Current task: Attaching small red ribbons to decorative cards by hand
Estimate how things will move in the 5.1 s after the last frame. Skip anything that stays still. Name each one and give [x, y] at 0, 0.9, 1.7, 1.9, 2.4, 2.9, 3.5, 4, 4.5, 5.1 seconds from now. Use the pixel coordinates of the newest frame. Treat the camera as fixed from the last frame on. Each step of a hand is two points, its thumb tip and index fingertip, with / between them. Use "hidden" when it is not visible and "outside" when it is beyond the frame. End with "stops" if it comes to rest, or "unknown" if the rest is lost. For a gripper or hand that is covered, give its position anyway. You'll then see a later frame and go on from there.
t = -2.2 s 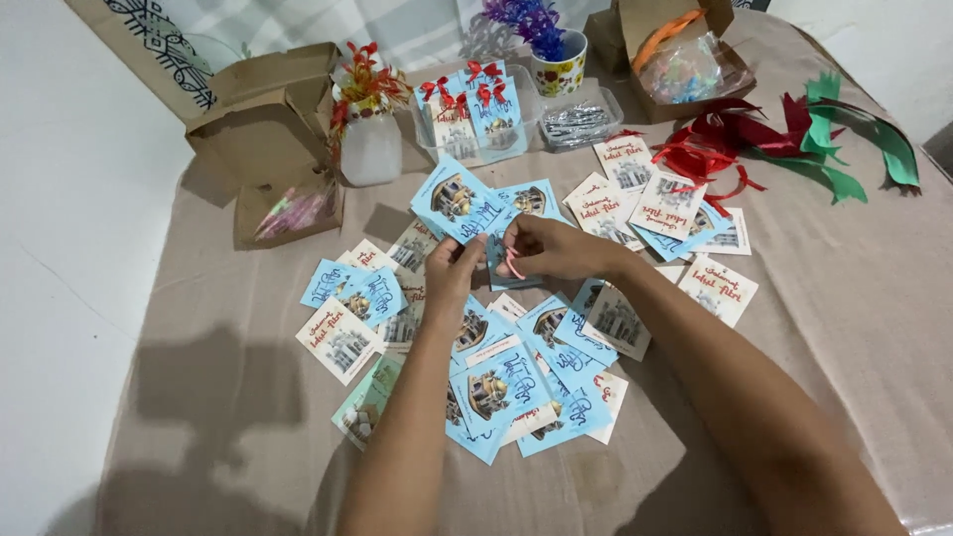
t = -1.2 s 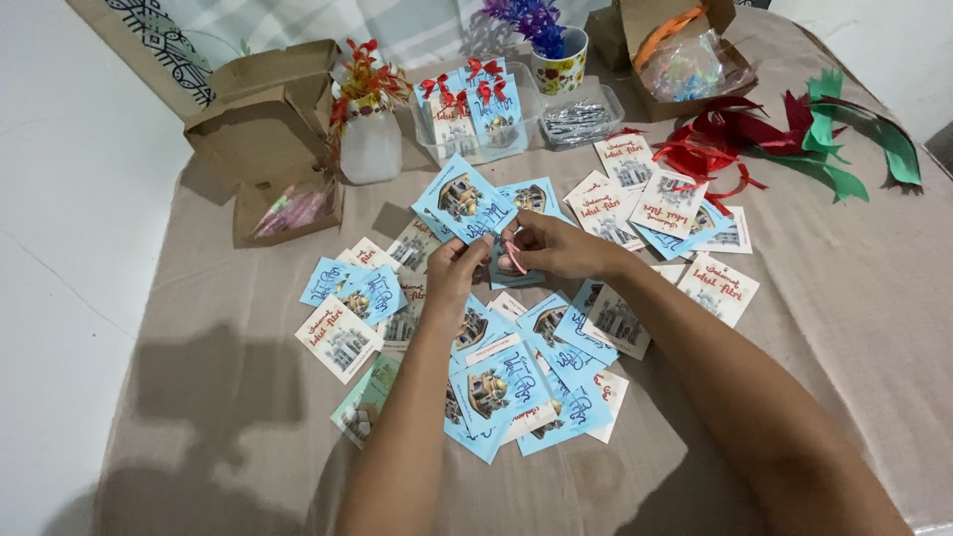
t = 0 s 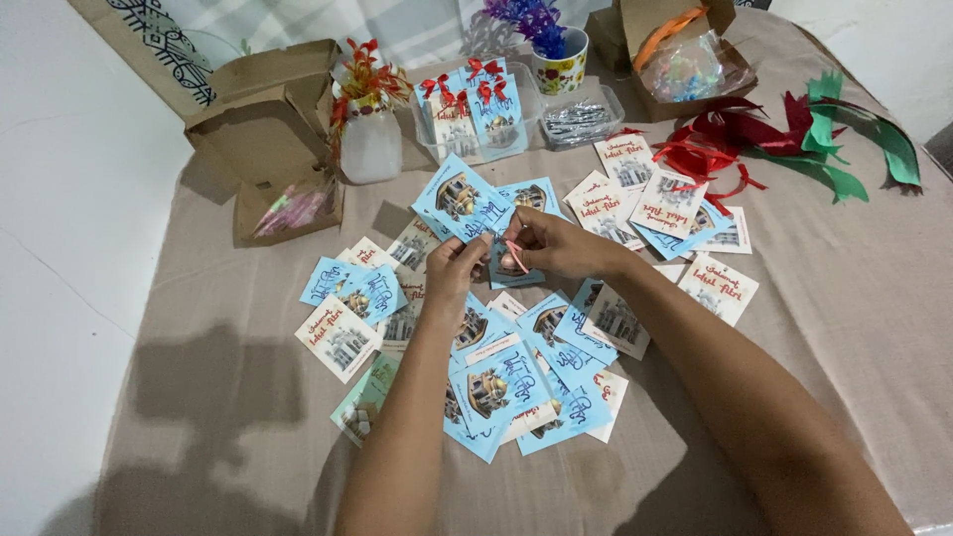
blue Idul Fitri card: [465, 204] [464, 204] [448, 199] [452, 199] [476, 211] [478, 203] [467, 202] [472, 207] [524, 220] [529, 258]
small pink scissors: [511, 247] [510, 247] [581, 188] [590, 190] [621, 200] stops
left hand: [490, 237]/[484, 254] [489, 235]/[483, 255] [470, 224]/[482, 239] [475, 226]/[483, 240] [490, 236]/[489, 248] [491, 229]/[484, 238] [485, 229]/[484, 239] [493, 231]/[490, 244] [440, 223]/[458, 217] [500, 234]/[504, 237]
right hand: [501, 261]/[501, 245] [503, 260]/[502, 244] [571, 201]/[572, 181] [602, 207]/[595, 201] [495, 232]/[507, 235] [503, 217]/[508, 231] [506, 211]/[504, 221] [507, 216]/[504, 223] [541, 190]/[539, 191] [503, 225]/[504, 233]

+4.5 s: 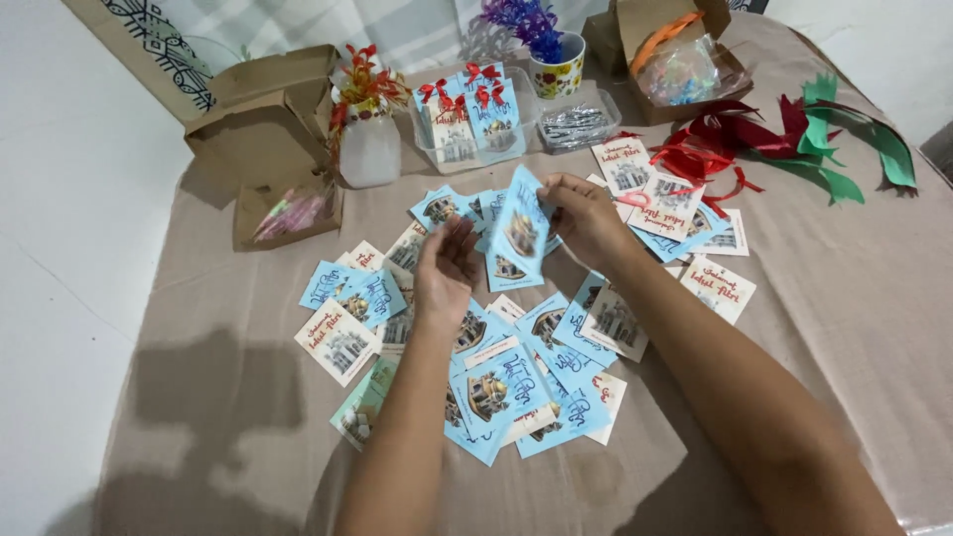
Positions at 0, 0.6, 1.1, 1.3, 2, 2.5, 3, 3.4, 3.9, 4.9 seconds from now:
blue Idul Fitri card: [521, 223] [528, 260] [517, 266] [518, 263] [523, 259] [518, 263] stops
small red ribbon: hidden hidden hidden hidden hidden hidden hidden [698, 180] [605, 165] [516, 225]
left hand: [439, 226]/[456, 221] [498, 237]/[502, 240] [485, 232]/[486, 243] [480, 231]/[481, 242] [496, 240]/[489, 226] [511, 261]/[502, 235] [515, 265]/[512, 250] [515, 265]/[514, 251] [509, 256]/[510, 244] [497, 233]/[504, 232]
right hand: [538, 193]/[536, 194] [500, 228]/[501, 235] [510, 217]/[509, 232] [508, 203]/[500, 224] [543, 177]/[536, 194] [622, 132]/[610, 141] [717, 124]/[716, 122] [689, 174]/[708, 176] [608, 167]/[610, 164] [532, 202]/[515, 223]

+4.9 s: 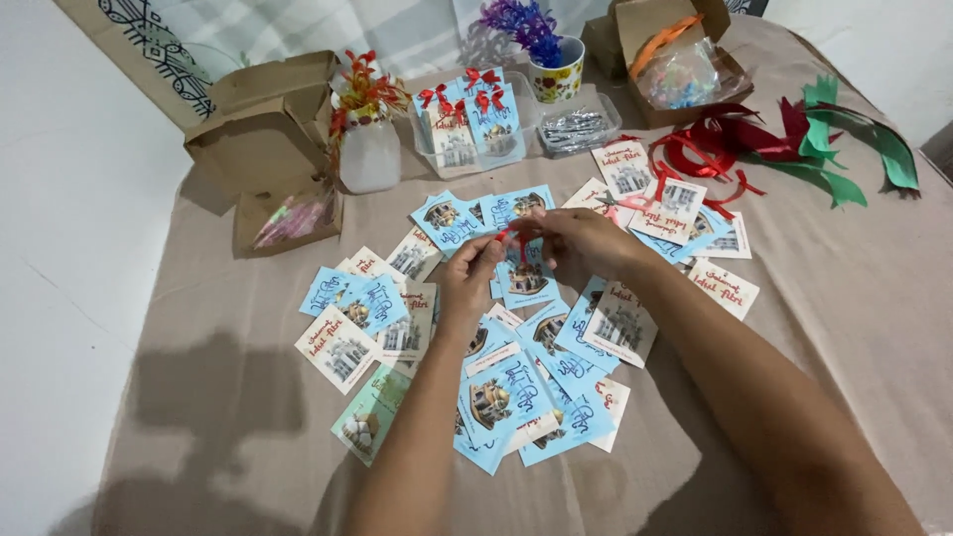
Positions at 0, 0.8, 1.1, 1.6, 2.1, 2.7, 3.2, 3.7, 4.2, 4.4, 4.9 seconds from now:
small red ribbon: [517, 232] [514, 217] [511, 213] [501, 233] [504, 228] [500, 231] [504, 231] [495, 232] [487, 233] [490, 235] [495, 233]
right hand: [532, 208]/[516, 230] [530, 227]/[529, 220] [519, 232]/[525, 222] [513, 243]/[504, 232] [514, 241]/[498, 230] [516, 242]/[509, 231] [515, 246]/[507, 239] [533, 251]/[496, 239] [507, 253]/[502, 236] [508, 253]/[503, 244] [505, 253]/[505, 248]

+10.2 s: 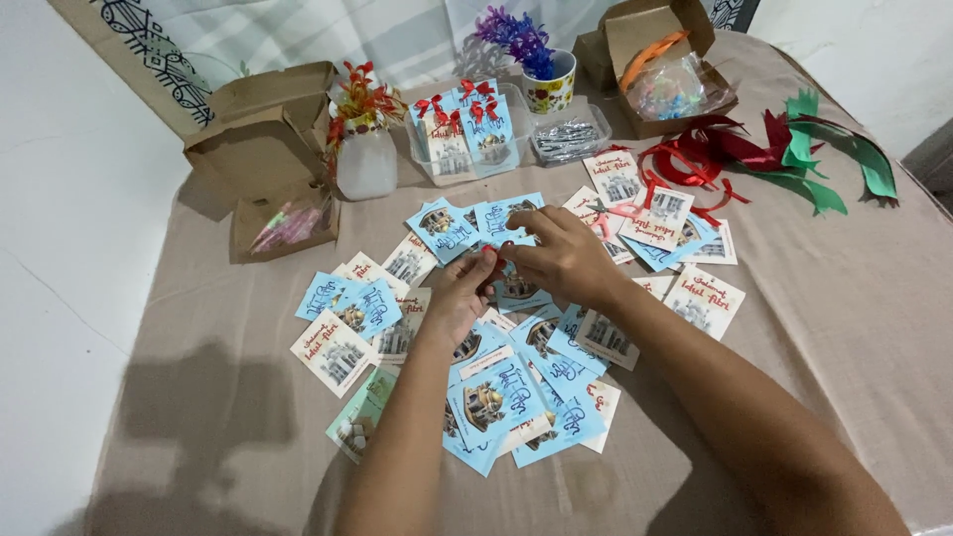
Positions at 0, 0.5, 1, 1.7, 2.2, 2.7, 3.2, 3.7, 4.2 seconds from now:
right hand: [508, 251]/[497, 249] [514, 246]/[505, 223] [504, 258]/[503, 246] [508, 254]/[507, 245] [507, 251]/[507, 248] [509, 256]/[501, 244] [506, 252]/[502, 245] [503, 250]/[501, 242] [503, 251]/[501, 236]

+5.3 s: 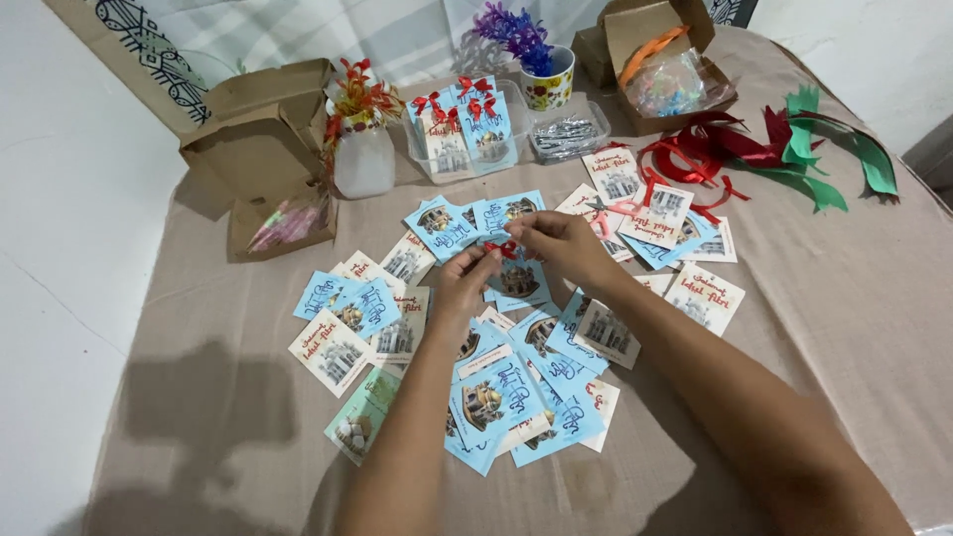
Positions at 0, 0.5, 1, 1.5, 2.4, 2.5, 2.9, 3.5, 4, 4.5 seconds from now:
silver twist tie: hidden hidden hidden hidden hidden hidden hidden [567, 119] [570, 76] [506, 220]
right hand: [511, 231]/[507, 234] [506, 251]/[503, 251] [506, 251]/[510, 254] [508, 247]/[509, 247] [570, 133]/[581, 125] [579, 129]/[585, 129] [572, 131]/[574, 131] [580, 119]/[574, 111] [573, 72]/[573, 69] [514, 221]/[506, 217]

